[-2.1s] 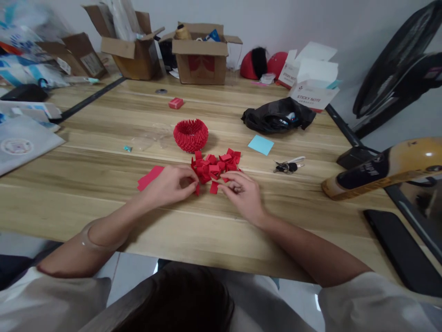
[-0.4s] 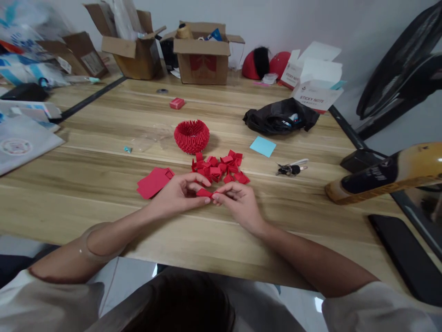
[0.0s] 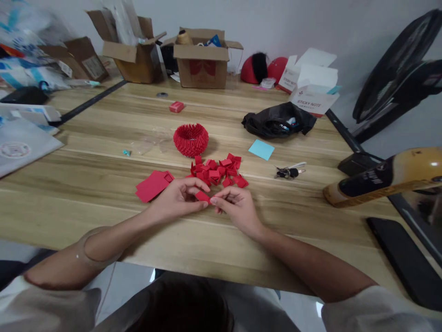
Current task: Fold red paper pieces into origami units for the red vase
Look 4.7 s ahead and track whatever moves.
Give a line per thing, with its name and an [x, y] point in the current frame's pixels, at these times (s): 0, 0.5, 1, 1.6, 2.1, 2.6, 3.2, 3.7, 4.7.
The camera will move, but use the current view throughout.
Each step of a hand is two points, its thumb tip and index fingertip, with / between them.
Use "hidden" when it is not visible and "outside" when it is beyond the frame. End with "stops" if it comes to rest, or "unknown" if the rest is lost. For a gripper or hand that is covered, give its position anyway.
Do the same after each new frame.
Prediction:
red paper piece folded into a unit: [203, 196] [209, 196] [208, 202] [205, 204] [203, 204] [206, 206] [211, 201] [210, 200] [211, 193]
left hand: [211, 205]/[209, 195] [209, 198]/[203, 187] [210, 201]/[205, 190] [209, 198]/[201, 189] [207, 197]/[198, 190] [211, 199]/[199, 195] [210, 198]/[193, 194] [213, 204]/[200, 194] [211, 200]/[210, 198]
right hand: [210, 200]/[215, 203] [207, 207]/[214, 204] [213, 200]/[216, 201] [216, 209]/[205, 211] [214, 210]/[207, 208] [209, 202]/[208, 205] [207, 205]/[208, 208] [218, 206]/[206, 206] [212, 197]/[210, 202]

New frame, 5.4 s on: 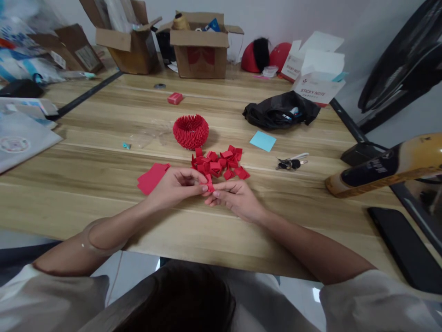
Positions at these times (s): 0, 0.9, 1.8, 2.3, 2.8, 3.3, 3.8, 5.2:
red paper piece folded into a unit: [210, 184] [210, 183] [211, 185] [211, 185] [213, 188] [213, 190] [213, 196] [213, 191]
left hand: [211, 189]/[207, 185] [211, 191]/[209, 190] [213, 189]/[211, 187] [213, 192]/[209, 189] [214, 192]/[209, 190] [213, 196]/[211, 193] [212, 199]/[212, 197] [209, 195]/[213, 193]
right hand: [212, 195]/[207, 190] [213, 189]/[214, 192] [220, 197]/[208, 199] [210, 192]/[211, 197] [213, 189]/[215, 188] [216, 187]/[216, 188] [215, 194]/[221, 187] [214, 194]/[220, 185]

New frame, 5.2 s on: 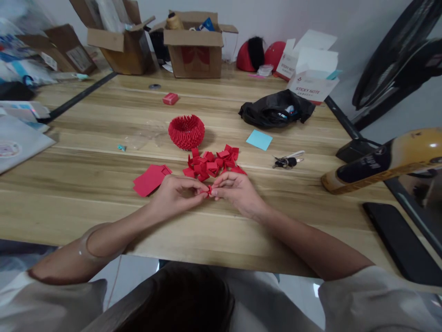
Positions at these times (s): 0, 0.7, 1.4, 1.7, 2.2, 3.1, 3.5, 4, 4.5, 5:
red paper piece folded into a unit: [210, 191] [209, 196] [207, 191] [210, 193] [207, 188] [219, 184] [218, 185] [215, 186] [211, 188] [209, 189]
strip of nested red origami units: hidden hidden hidden hidden hidden [195, 188] [197, 191] [205, 186] stops
left hand: [206, 196]/[210, 193] [209, 201]/[209, 188] [207, 194]/[203, 194] [209, 200]/[210, 198] [209, 195]/[209, 189] [193, 188]/[199, 187] [198, 193]/[202, 195] [202, 189]/[206, 190] [203, 192]/[206, 190] [206, 192]/[207, 192]
right hand: [210, 194]/[216, 185] [208, 197]/[219, 190] [208, 191]/[212, 190] [215, 195]/[213, 199] [213, 193]/[206, 193] [216, 187]/[224, 186] [216, 185]/[214, 184] [214, 187]/[211, 186] [212, 188]/[208, 190] [210, 192]/[209, 191]

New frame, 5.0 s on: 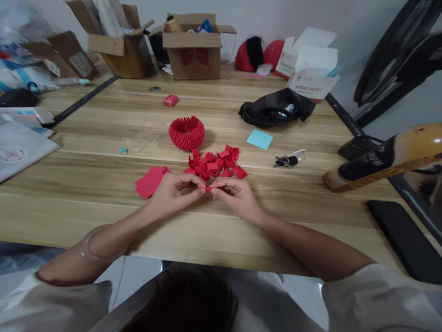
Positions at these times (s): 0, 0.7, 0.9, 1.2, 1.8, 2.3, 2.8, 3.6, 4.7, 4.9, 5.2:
left hand: [207, 192]/[208, 193] [207, 190]/[207, 194] [208, 191]/[207, 194] [207, 191]/[206, 193] [211, 195]/[211, 195] [209, 191]/[209, 192] [211, 190]/[205, 188] [204, 189]/[201, 181] [204, 191]/[204, 185] stops

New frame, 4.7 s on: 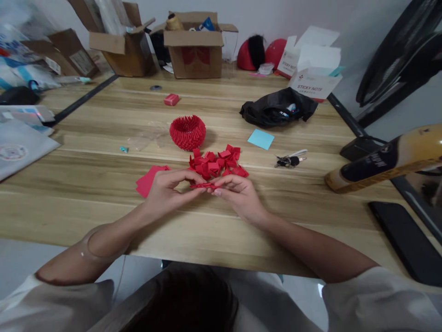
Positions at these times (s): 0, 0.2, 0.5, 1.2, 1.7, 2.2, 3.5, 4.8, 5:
strip of nested red origami units: [202, 185] [202, 185] [201, 187] [204, 192] [207, 196] [200, 190] [194, 197] hidden hidden
small creased red paper piece: hidden hidden hidden hidden hidden [227, 174] [206, 181] [208, 183] [210, 185]
left hand: [205, 191]/[205, 185] [204, 190]/[204, 187] [205, 190]/[205, 188] [204, 197]/[208, 196] [209, 201]/[211, 199] [206, 194]/[207, 192] [207, 185]/[209, 175] [210, 190]/[204, 184] [209, 187]/[199, 180]
right hand: [214, 194]/[215, 187] [215, 192]/[218, 186] [215, 192]/[217, 186] [211, 199]/[214, 192] [209, 199]/[215, 193] [225, 175]/[222, 172] [215, 193]/[212, 193] [209, 190]/[214, 190] [205, 198]/[212, 194]

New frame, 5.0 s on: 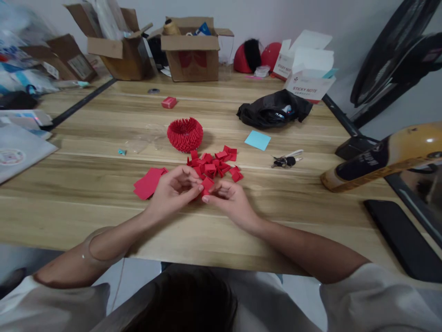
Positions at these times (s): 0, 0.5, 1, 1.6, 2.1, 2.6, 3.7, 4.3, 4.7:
small creased red paper piece: [207, 186] [204, 194] [202, 195] [203, 196] [209, 188] [208, 187] stops
left hand: [205, 188]/[196, 181] [207, 193]/[200, 184] [206, 191]/[200, 185] [206, 190]/[198, 190] [206, 192]/[200, 187] [208, 192]/[206, 189] stops
right hand: [202, 199]/[209, 195] [210, 192]/[209, 192] [214, 199]/[203, 199] [205, 194]/[205, 197] [211, 192]/[209, 192] [210, 188]/[216, 185] [207, 191]/[210, 193] [208, 189]/[211, 193] [212, 196]/[207, 200]

